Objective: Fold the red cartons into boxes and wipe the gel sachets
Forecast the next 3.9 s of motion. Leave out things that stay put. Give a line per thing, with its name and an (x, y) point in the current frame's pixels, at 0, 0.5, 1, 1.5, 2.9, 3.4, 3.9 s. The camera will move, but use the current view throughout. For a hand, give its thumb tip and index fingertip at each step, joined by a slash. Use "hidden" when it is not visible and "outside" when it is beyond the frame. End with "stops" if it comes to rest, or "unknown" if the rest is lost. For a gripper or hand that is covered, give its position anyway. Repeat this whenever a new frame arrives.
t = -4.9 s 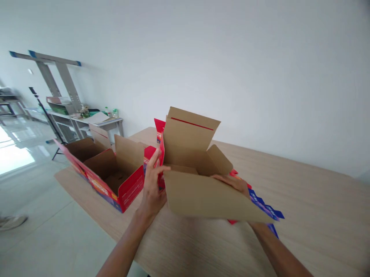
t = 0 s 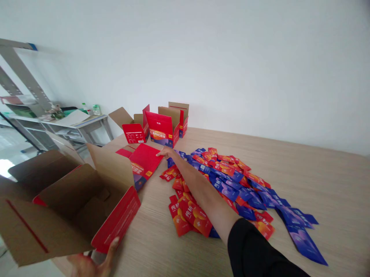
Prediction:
red cardboard box: hidden (95, 204) (101, 194) (126, 167) (147, 148) stops
red cardboard box: (45, 169) (45, 169) (45, 169) (45, 169) hidden (104, 143) (106, 159)
red cardboard carton: hidden (142, 158) (177, 131) (231, 145) hidden hidden outside

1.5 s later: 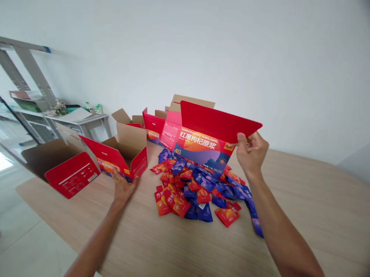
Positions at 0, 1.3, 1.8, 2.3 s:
red cardboard box: (121, 158) (141, 144) stops
red cardboard box: (65, 165) hidden (105, 137) (107, 143)
red cardboard carton: (199, 140) hidden hidden (221, 249)

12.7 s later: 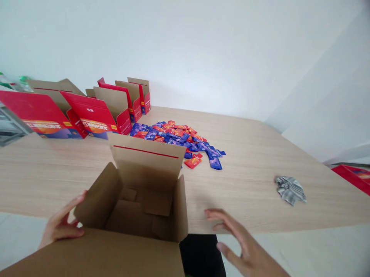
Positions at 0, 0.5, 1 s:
red cardboard carton: hidden (73, 192) (76, 145)
right hand: (218, 240)/(209, 215) (126, 249)/(127, 194) (105, 170)/(112, 152)

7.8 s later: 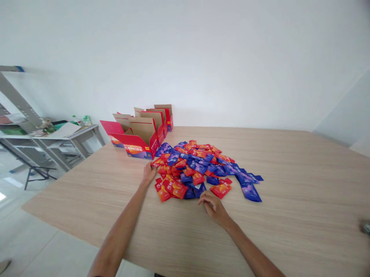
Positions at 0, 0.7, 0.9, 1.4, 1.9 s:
red-orange gel sachet: (220, 190) (220, 190) (216, 189) (219, 188) (227, 181)
left hand: (156, 164)/(153, 161) (163, 182)/(162, 174) (164, 181)/(163, 176) (175, 189)/(171, 180) (183, 193)/(184, 185)
right hand: (205, 203)/(198, 206) (210, 197)/(201, 191) (215, 190)/(214, 183) (214, 190)/(222, 181) (223, 186)/(230, 181)

